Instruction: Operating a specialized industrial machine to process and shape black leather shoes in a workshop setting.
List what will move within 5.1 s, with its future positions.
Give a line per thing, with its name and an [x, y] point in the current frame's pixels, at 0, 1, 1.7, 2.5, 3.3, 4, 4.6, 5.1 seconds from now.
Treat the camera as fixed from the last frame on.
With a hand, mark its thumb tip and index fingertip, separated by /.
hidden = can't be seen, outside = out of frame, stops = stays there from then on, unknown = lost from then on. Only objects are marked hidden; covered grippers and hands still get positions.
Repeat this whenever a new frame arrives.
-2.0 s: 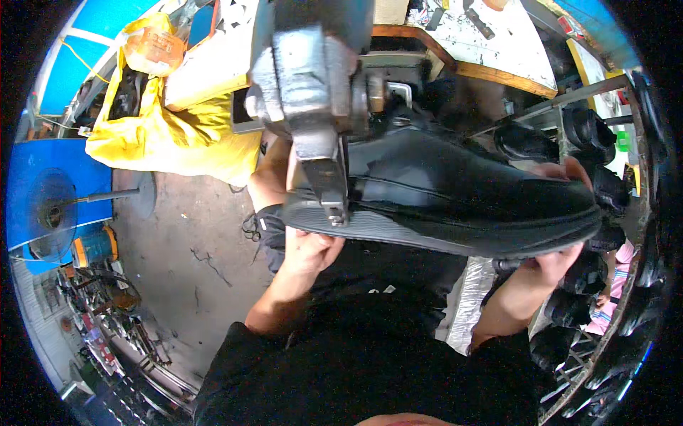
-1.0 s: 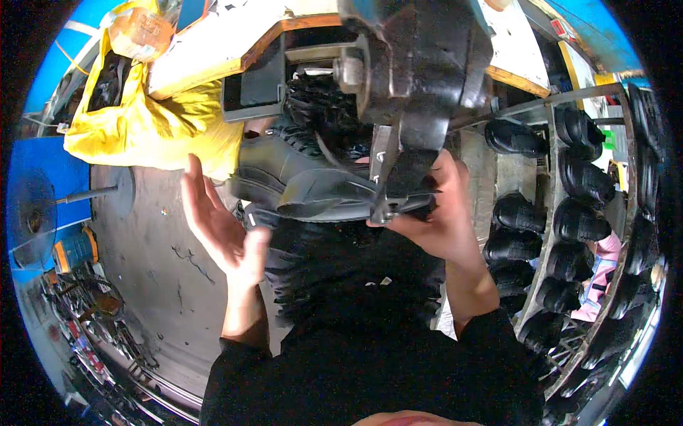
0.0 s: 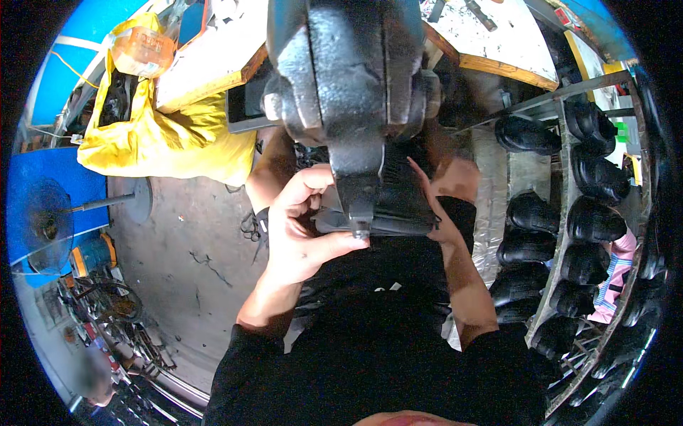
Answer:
black leather shoe: [382, 202] [357, 194] [346, 206] [391, 201] [400, 187] [396, 200] [344, 184] [346, 209]
left hand: [372, 244]/[350, 178] [260, 210]/[258, 174] [343, 235]/[343, 147] [376, 250]/[309, 161] [316, 202]/[290, 167] [340, 220]/[305, 149] [305, 208]/[268, 149] [373, 241]/[360, 173]
right hand: [401, 225]/[413, 160] [469, 233]/[504, 137] [382, 246]/[371, 149] [445, 223]/[446, 175] [437, 224]/[462, 165] [439, 243]/[476, 172] [385, 240]/[411, 166] [380, 232]/[390, 169]

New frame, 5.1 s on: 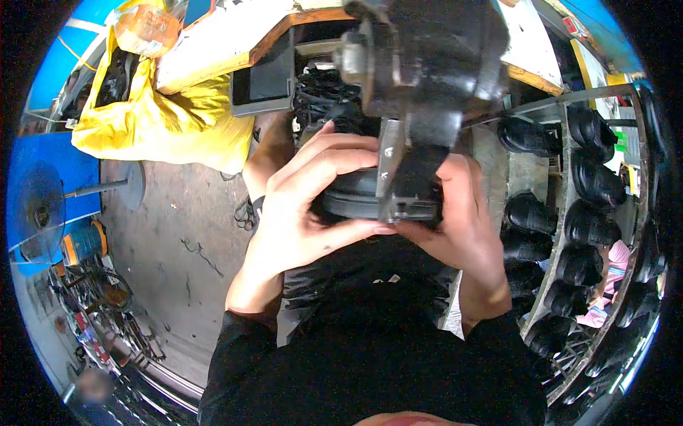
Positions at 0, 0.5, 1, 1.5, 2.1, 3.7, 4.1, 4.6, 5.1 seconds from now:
black leather shoe: [374, 192] [388, 191] [406, 187] [438, 177] [392, 173] [535, 175] stops
black leather shoe: [530, 213] [530, 213] [530, 213] hidden hidden [473, 207] [458, 181] [424, 173] [463, 190]
left hand: [385, 230]/[375, 160] [375, 227]/[360, 166] [376, 229]/[373, 181] [357, 201]/[343, 157] [299, 223]/[281, 167] [403, 225]/[383, 146] [385, 242]/[332, 142] [353, 232]/[292, 132] [401, 248]/[349, 143]
right hand: [391, 221]/[408, 157] [399, 199]/[402, 145] [407, 209]/[422, 149] [492, 191]/[515, 130] [483, 188]/[506, 102] [545, 257]/[552, 223] [553, 217]/[555, 171] [520, 201]/[537, 148] [573, 206]/[564, 169]

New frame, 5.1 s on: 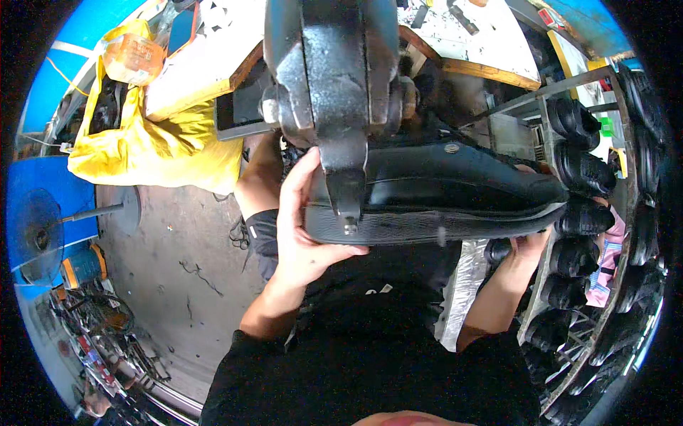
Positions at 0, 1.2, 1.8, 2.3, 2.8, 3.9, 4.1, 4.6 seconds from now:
black leather shoe: [432, 194] [332, 190] [350, 202] [347, 209] [386, 199] [399, 195] [364, 192] [328, 188]
left hand: [374, 254]/[321, 162] [242, 222]/[213, 180] [352, 227]/[340, 175] [347, 240]/[327, 187] [354, 237]/[332, 180] [286, 211]/[294, 170] [260, 222]/[267, 193] [303, 244]/[250, 173]
right hand: [550, 196]/[540, 161] [385, 221]/[405, 148] [368, 221]/[376, 166] [355, 223]/[374, 152] [440, 208]/[446, 148] [530, 169]/[547, 127] [451, 250]/[507, 133] [358, 250]/[387, 155]

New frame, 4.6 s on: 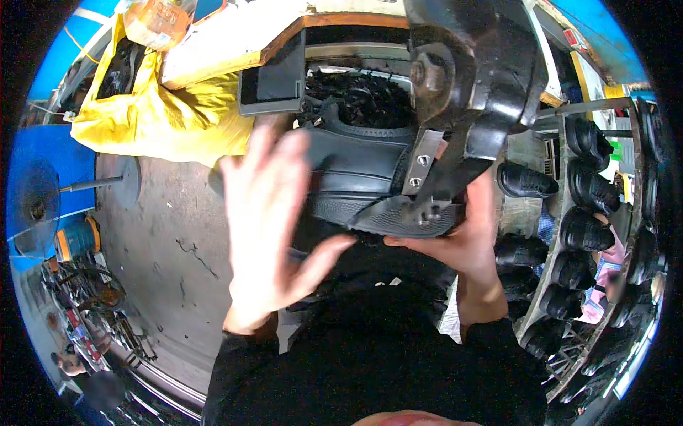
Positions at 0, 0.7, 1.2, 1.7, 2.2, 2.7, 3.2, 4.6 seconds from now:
black leather shoe: [368, 176] [383, 204] [442, 191] [529, 248] [525, 213] stops
black leather shoe: [522, 250] [522, 250] [522, 250] [520, 248] [519, 247] [521, 266] [485, 211] [372, 185]
left hand: [336, 233]/[300, 149] [390, 250]/[357, 155] [385, 255]/[371, 196] [370, 192]/[376, 201] [376, 217]/[380, 212] [429, 237]/[428, 194] [418, 268]/[391, 152] [334, 260]/[259, 158]
right hand: [392, 243]/[433, 150] [402, 232]/[406, 182] [520, 208]/[531, 175] [523, 270]/[544, 271] [490, 244]/[521, 239] [533, 309]/[556, 295] [545, 236]/[547, 204] [394, 226]/[431, 146]

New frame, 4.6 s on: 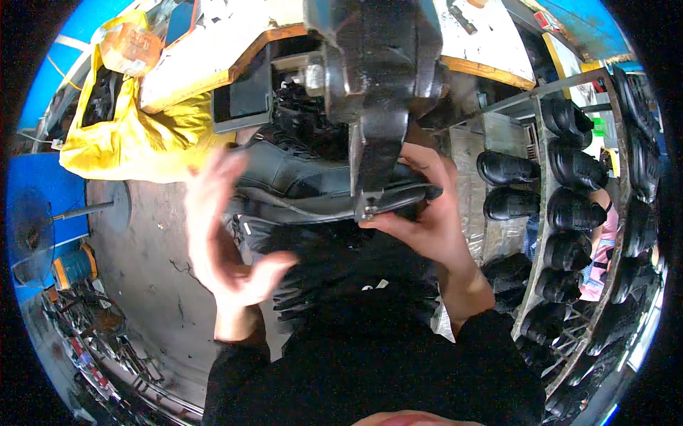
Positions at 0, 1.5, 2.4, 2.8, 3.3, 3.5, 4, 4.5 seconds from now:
black leather shoe: [326, 183] [417, 180] [322, 185] [359, 199] [381, 200] [416, 191] [507, 263] [506, 234]
left hand: [300, 257]/[225, 168] [313, 221]/[282, 176] [295, 243]/[241, 171] [347, 236]/[332, 152] [364, 245]/[311, 158] [368, 244]/[316, 163] [342, 224]/[340, 191] [364, 242]/[369, 216]
right hand: [363, 224]/[389, 142] [497, 217]/[523, 141] [376, 241]/[390, 152] [367, 248]/[374, 149] [435, 204]/[437, 172] [509, 180]/[504, 157] [484, 292]/[515, 281] [479, 282]/[504, 274]

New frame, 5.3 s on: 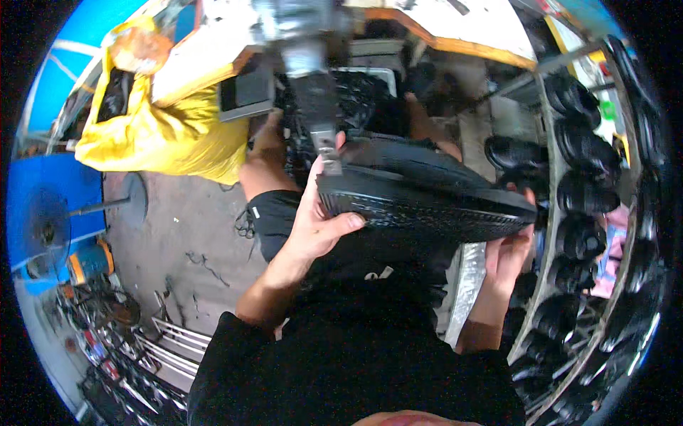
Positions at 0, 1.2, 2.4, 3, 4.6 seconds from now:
black leather shoe: [422, 190] [309, 144] [345, 175] [406, 141] [326, 158]
left hand: [365, 223]/[339, 142] [245, 201]/[231, 159] [346, 206]/[327, 144] [326, 195]/[306, 139] [337, 215]/[302, 128]
right hand: [529, 234]/[524, 197] [390, 176]/[418, 106] [375, 200]/[388, 129] [499, 162]/[512, 85] [356, 231]/[392, 122]

